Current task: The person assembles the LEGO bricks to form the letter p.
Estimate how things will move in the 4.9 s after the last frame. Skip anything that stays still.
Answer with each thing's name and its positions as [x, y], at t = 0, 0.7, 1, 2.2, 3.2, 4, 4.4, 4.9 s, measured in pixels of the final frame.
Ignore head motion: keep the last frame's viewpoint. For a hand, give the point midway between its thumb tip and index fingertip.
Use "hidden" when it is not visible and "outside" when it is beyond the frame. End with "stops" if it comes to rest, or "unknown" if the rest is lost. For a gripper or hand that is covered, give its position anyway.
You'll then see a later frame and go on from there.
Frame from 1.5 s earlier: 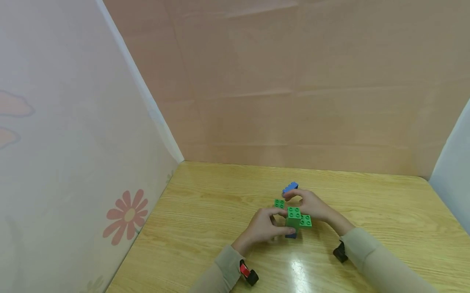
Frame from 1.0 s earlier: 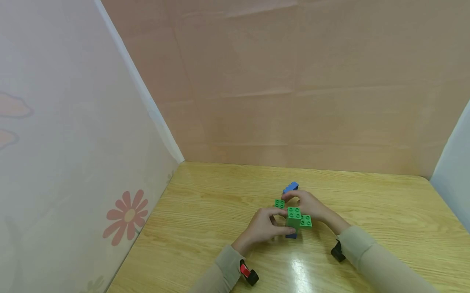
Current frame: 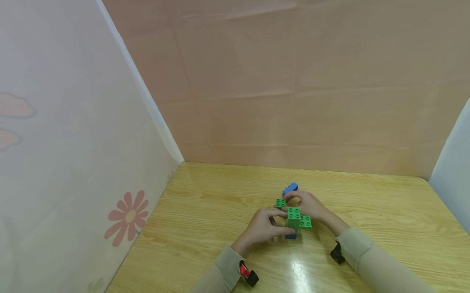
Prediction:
small green square brick: [281, 203] [287, 201] [291, 199] [303, 200] [308, 206] [311, 215] stops
right hand: [287, 207] [294, 204] [298, 200] [311, 202] [318, 208] [321, 216] stops

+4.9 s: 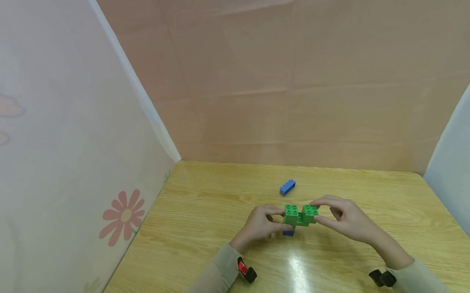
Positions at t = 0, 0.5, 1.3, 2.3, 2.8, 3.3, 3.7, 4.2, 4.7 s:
right hand: [319, 214] [319, 216] [319, 216] [320, 202] [315, 194] [309, 188] [306, 185] [303, 182] [299, 182]

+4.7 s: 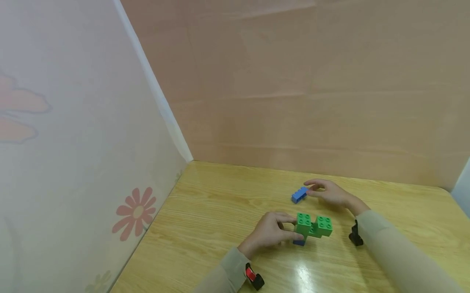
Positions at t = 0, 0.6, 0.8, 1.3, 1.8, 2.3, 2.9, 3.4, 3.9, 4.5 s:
long blue brick: [300, 195] [301, 194] [301, 194] [301, 195] [302, 195] [304, 194] [309, 194] [312, 195] [316, 195] [316, 198]
right hand: [311, 190] [309, 192] [310, 193] [311, 197] [312, 197] [315, 197] [320, 198] [324, 200] [328, 202] [328, 205]

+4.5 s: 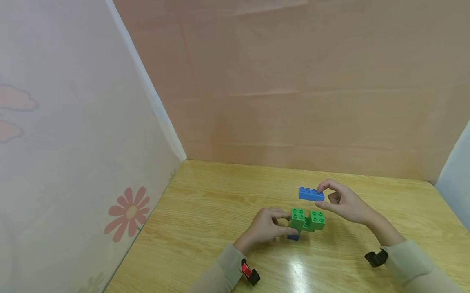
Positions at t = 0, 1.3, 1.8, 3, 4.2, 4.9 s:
long blue brick: [311, 195] [307, 210] [305, 210] [305, 211] [306, 212] [304, 199]
right hand: [324, 201] [320, 218] [315, 214] [311, 215] [325, 220] [327, 212]

